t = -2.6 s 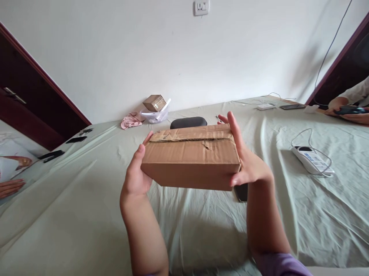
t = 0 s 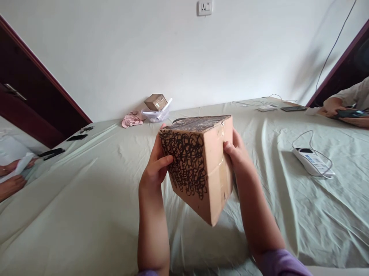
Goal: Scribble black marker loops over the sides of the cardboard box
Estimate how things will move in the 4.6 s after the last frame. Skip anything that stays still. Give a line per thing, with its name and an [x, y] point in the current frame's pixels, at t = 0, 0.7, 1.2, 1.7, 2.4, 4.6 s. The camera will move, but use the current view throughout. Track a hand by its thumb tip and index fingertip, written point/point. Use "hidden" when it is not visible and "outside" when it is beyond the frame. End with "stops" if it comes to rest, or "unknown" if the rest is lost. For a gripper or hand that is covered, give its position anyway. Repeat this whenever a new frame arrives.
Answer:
cardboard box with black scribbles: [199, 165] [200, 153] [200, 144] [192, 143] [178, 146] [187, 163]
black marker: [219, 162] [219, 162] [219, 162] [219, 162] [219, 156] [209, 151]

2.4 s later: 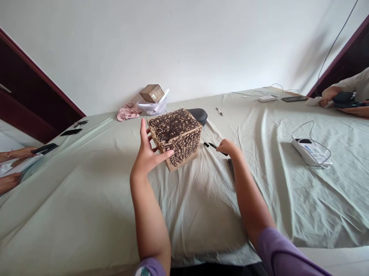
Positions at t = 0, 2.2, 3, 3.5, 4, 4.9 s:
cardboard box with black scribbles: [176, 139] [186, 156] [179, 145] stops
black marker: [218, 149] [208, 143] [220, 155] [217, 153] [215, 155] [212, 154]
left hand: [175, 152]/[144, 117] [180, 153]/[161, 130] stops
right hand: [216, 150]/[217, 149] [199, 134]/[199, 136] [217, 155]/[215, 151] [217, 153]/[216, 150] [213, 152]/[214, 150] [211, 150]/[211, 150]

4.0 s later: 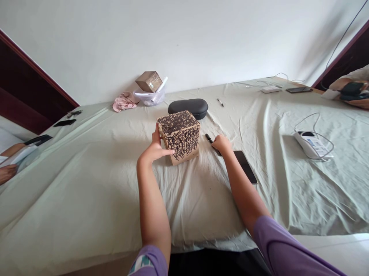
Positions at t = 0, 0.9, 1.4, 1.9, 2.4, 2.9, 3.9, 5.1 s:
cardboard box with black scribbles: [179, 136] [179, 136] [179, 136] [165, 116] [193, 121] [197, 123] [200, 130] [207, 120]
left hand: [175, 152]/[157, 123] [175, 152]/[157, 122] [174, 151]/[158, 123] [167, 142]/[149, 116] [171, 155]/[134, 106] [179, 155]/[139, 103] [161, 135]/[154, 97] [190, 157]/[149, 97]
right hand: [214, 145]/[214, 143] [212, 143]/[211, 143] [210, 141]/[209, 140] [209, 125]/[205, 114] [218, 147]/[231, 83] [222, 153]/[235, 84] [240, 112]/[225, 99] [247, 137]/[230, 107]

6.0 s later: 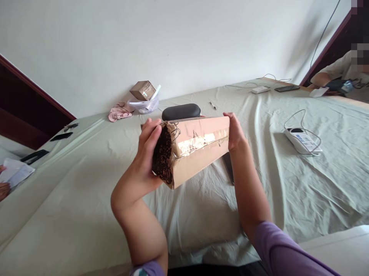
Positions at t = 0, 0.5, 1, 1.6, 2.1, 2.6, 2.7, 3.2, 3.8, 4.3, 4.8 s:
cardboard box with black scribbles: [190, 148] [180, 106] [165, 111] [184, 152] [169, 144] [169, 145] [168, 147] [167, 148] [164, 147] [163, 147] [166, 147]
black marker: [205, 152] [205, 152] hidden hidden [206, 148] [205, 139] [204, 130] [198, 143] [194, 149] [193, 150] [209, 132]
left hand: [181, 172]/[158, 126] [169, 138]/[113, 117] [136, 138]/[92, 118] [163, 137]/[149, 119] [154, 135]/[136, 128] [151, 135]/[141, 129] [151, 136]/[145, 130] [152, 137]/[146, 132] [150, 137]/[144, 132] [150, 138]/[143, 132] [150, 142]/[146, 135]
right hand: [223, 109]/[207, 112] [221, 121]/[205, 106] [212, 123]/[200, 106] [201, 127]/[196, 111] [206, 148]/[207, 145] [210, 137]/[201, 135] [206, 133]/[200, 127] [184, 134]/[184, 138] [181, 146]/[183, 151] [180, 147]/[181, 149] [204, 134]/[203, 131]

